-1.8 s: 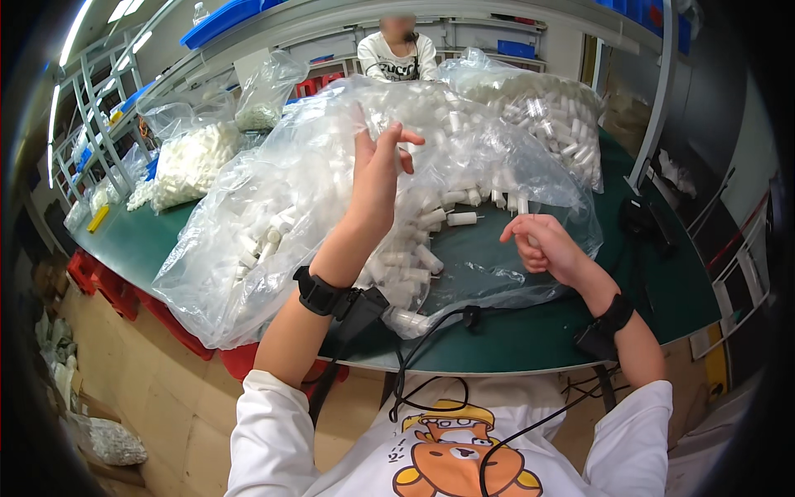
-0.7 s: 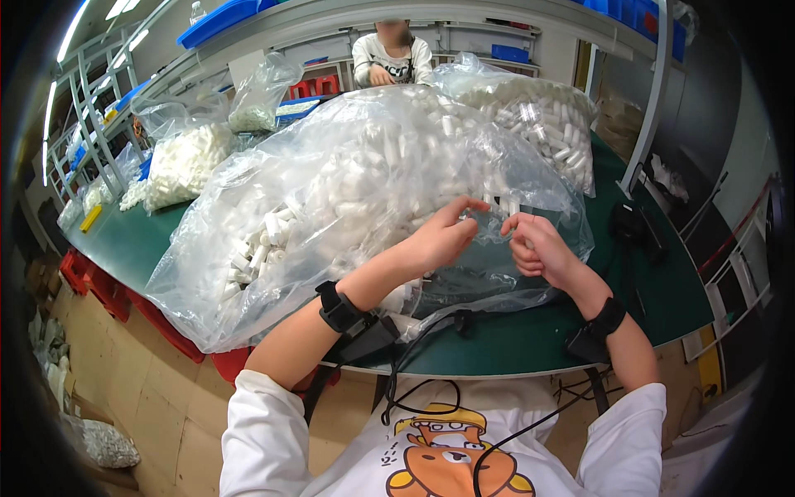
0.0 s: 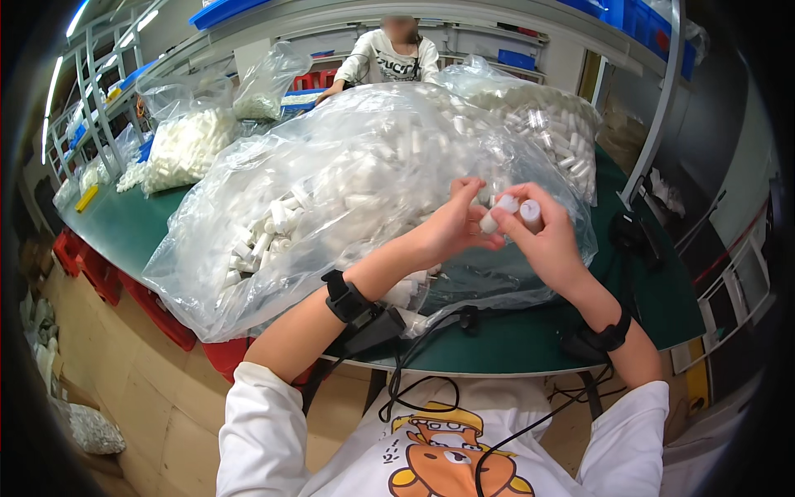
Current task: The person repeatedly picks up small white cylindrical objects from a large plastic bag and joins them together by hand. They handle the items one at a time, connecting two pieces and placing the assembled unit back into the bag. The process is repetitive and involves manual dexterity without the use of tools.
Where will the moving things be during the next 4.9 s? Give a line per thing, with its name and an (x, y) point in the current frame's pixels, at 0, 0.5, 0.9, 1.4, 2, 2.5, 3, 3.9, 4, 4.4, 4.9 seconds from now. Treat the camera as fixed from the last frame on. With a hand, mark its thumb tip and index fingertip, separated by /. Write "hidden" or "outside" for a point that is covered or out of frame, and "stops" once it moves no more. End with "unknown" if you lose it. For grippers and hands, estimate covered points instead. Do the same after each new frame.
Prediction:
small white cylinder with wire lead: (532, 215) (274, 230) hidden hidden hidden hidden hidden hidden hidden hidden hidden
small white cylinder with wire lead: (498, 214) (261, 228) hidden hidden hidden hidden hidden hidden hidden hidden hidden
small white cylinder with wire lead: hidden hidden hidden hidden hidden (505, 196) (490, 224) (531, 232) (532, 232) (529, 230) (523, 218)
small white cylinder with wire lead: hidden hidden hidden hidden (461, 221) (461, 221) (474, 210) (460, 209) (459, 209) (452, 206) (459, 208)
left hand: (480, 187)/(491, 193) (432, 258)/(429, 243) (421, 263)/(417, 245) (437, 247)/(439, 224) (452, 232)/(441, 194) (462, 233)/(442, 197) (480, 211)/(476, 222) (477, 212)/(472, 227) (476, 217)/(474, 226) (466, 211)/(468, 216) (477, 208)/(471, 215)
right hand: (496, 214)/(499, 204) (240, 205)/(260, 216) (248, 241)/(288, 209) (276, 224)/(286, 218) (485, 215)/(505, 193) (508, 206)/(509, 195) (488, 234)/(492, 209) (514, 217)/(534, 235) (516, 218)/(536, 235) (519, 217)/(521, 233) (508, 221)/(514, 227)

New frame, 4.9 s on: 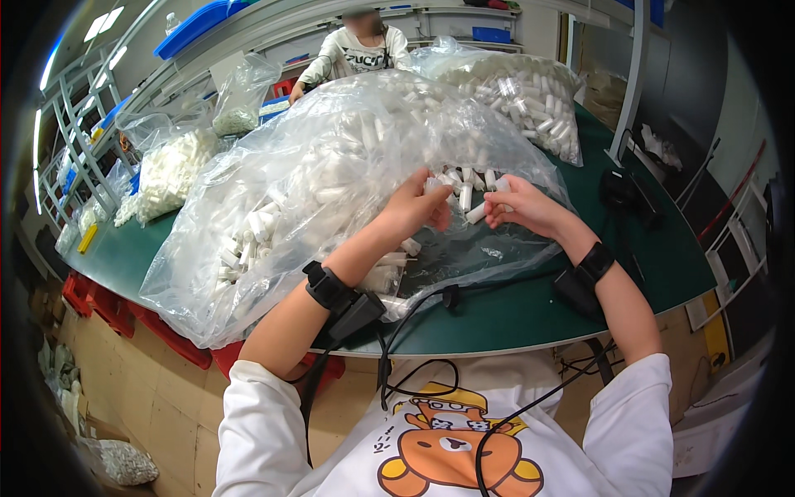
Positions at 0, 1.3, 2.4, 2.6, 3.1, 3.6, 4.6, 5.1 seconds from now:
small white cylinder with wire lead: (502, 188) (495, 196) (475, 209) (474, 214) (473, 226) stops
small white cylinder with wire lead: (432, 186) (454, 192) (456, 198) (453, 202) (454, 214) (453, 224) stops
left hand: (450, 184)/(446, 192) (452, 183)/(465, 178) (463, 203)/(464, 186) (461, 207)/(464, 191) (456, 222)/(464, 209) (456, 212)/(462, 212) stops
right hand: (486, 193)/(494, 198) (503, 173)/(475, 193) (484, 203)/(470, 193) (481, 208)/(466, 197) (482, 220)/(467, 210) (481, 215)/(473, 211) (479, 219)/(473, 215) (474, 215)/(472, 211)

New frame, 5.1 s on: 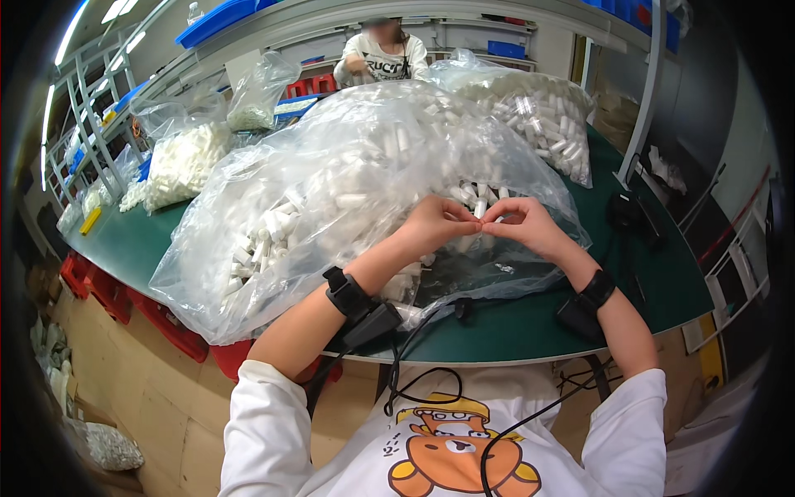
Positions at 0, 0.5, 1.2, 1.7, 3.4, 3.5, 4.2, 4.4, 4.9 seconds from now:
small white cylinder with wire lead: (488, 240) (491, 242) (490, 242) (491, 245) (317, 221) (304, 225) hidden hidden hidden
small white cylinder with wire lead: (465, 242) (467, 244) (466, 246) (466, 247) (293, 232) (285, 235) hidden hidden hidden
small white cylinder with wire lead: hidden hidden hidden hidden hidden hidden (493, 229) (491, 233) (492, 247)
left hand: (477, 228)/(471, 228) (479, 232)/(473, 229) (479, 237)/(472, 233) (480, 237)/(473, 232) (481, 221)/(482, 227) (481, 221)/(482, 226) (471, 225)/(471, 230) (468, 228)/(469, 234) (479, 212)/(472, 221)
right hand: (488, 230)/(486, 227) (488, 230)/(486, 228) (487, 230)/(485, 228) (487, 228)/(487, 227) (304, 191)/(310, 190) (289, 194)/(295, 195) (481, 230)/(493, 221) (474, 230)/(495, 214) (480, 236)/(491, 225)

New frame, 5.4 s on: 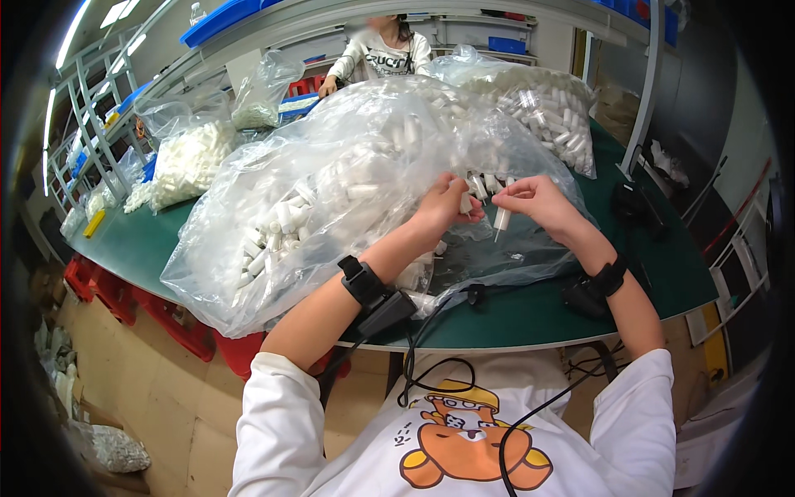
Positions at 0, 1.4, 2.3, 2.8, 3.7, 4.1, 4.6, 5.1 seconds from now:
small white cylinder with wire lead: (502, 217) (514, 214) (515, 219) (516, 215) (518, 209) (526, 211) (518, 214) (511, 216)
small white cylinder with wire lead: (465, 203) (469, 216) (471, 193) (471, 181) (466, 203) (464, 195) (465, 190) (470, 197)
left hand: (463, 181)/(470, 188) (484, 196)/(484, 211) (189, 56)/(178, 47) (479, 184)/(474, 170) (474, 181)/(478, 186) (478, 192)/(481, 188) (476, 187)/(478, 185) (483, 190)/(488, 204)
right hand: (497, 201)/(498, 200) (503, 192)/(497, 204) (499, 210)/(497, 221) (518, 197)/(503, 196) (507, 190)/(507, 201) (512, 199)/(501, 208) (508, 201)/(497, 209) (510, 193)/(499, 209)

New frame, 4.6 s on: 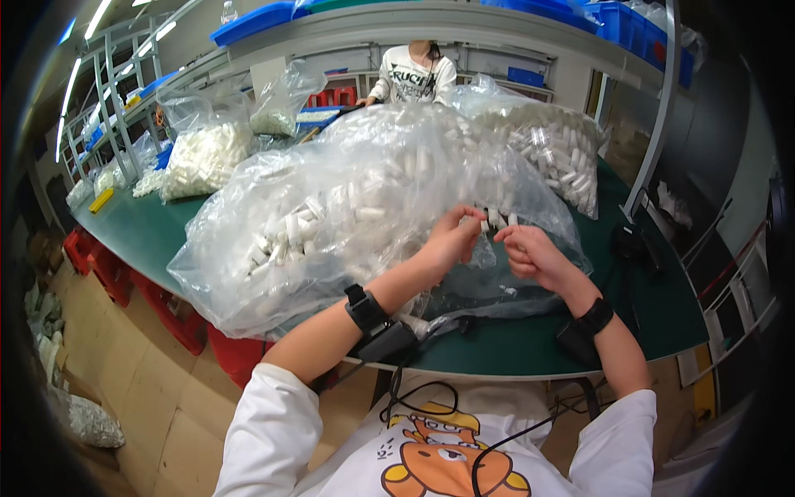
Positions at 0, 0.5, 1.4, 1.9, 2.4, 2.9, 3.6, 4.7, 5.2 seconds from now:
small white cylinder with wire lead: (516, 250) (509, 252) (515, 240) (437, 215) (309, 225) (311, 235) hidden hidden hidden
small white cylinder with wire lead: (467, 224) (471, 231) (478, 244) (401, 230) (290, 233) (296, 249) hidden hidden hidden
small white cylinder with wire lead: hidden hidden hidden hidden hidden hidden (481, 221) (504, 239) (522, 247)
small white cylinder with wire lead: hidden hidden hidden hidden hidden hidden (455, 226) (471, 239) (471, 238)
left hand: (478, 222)/(481, 219) (485, 225)/(488, 239) (484, 212)/(481, 213) (481, 219)/(489, 223) (475, 261)/(481, 266) (469, 230)/(482, 228) (461, 237)/(445, 220) (470, 219)/(476, 230) (472, 227)/(474, 232)
right hand: (507, 238)/(496, 244) (510, 230)/(498, 244) (492, 249)/(484, 229) (407, 226)/(410, 212) (294, 213)/(307, 215) (309, 252)/(310, 221) (480, 233)/(492, 211) (504, 247)/(506, 241) (513, 238)/(499, 239)

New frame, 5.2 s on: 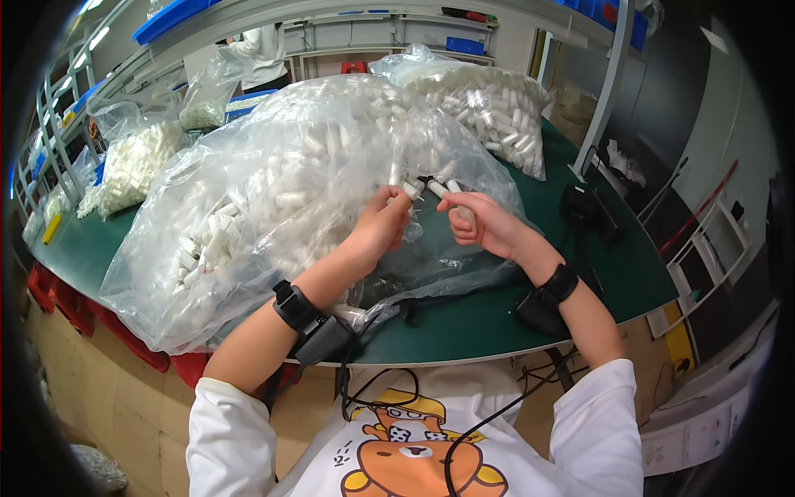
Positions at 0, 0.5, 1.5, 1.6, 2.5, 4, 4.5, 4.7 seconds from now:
small white cylinder with wire lead: (465, 215) (461, 212) (460, 204) (459, 206) (469, 209) (251, 226) hidden hidden
left hand: (407, 198)/(410, 203) (403, 186)/(419, 193) (417, 194)/(426, 194) (413, 190)/(420, 193) (413, 198)/(418, 188) (425, 199)/(442, 225) (443, 211)/(455, 235) (435, 215)/(451, 239)
right hand: (454, 205)/(439, 208) (463, 183)/(439, 199) (462, 185)/(445, 181) (465, 182)/(444, 184) (460, 189)/(442, 195) (239, 240)/(248, 226) (349, 64)/(363, 69) (341, 81)/(351, 46)

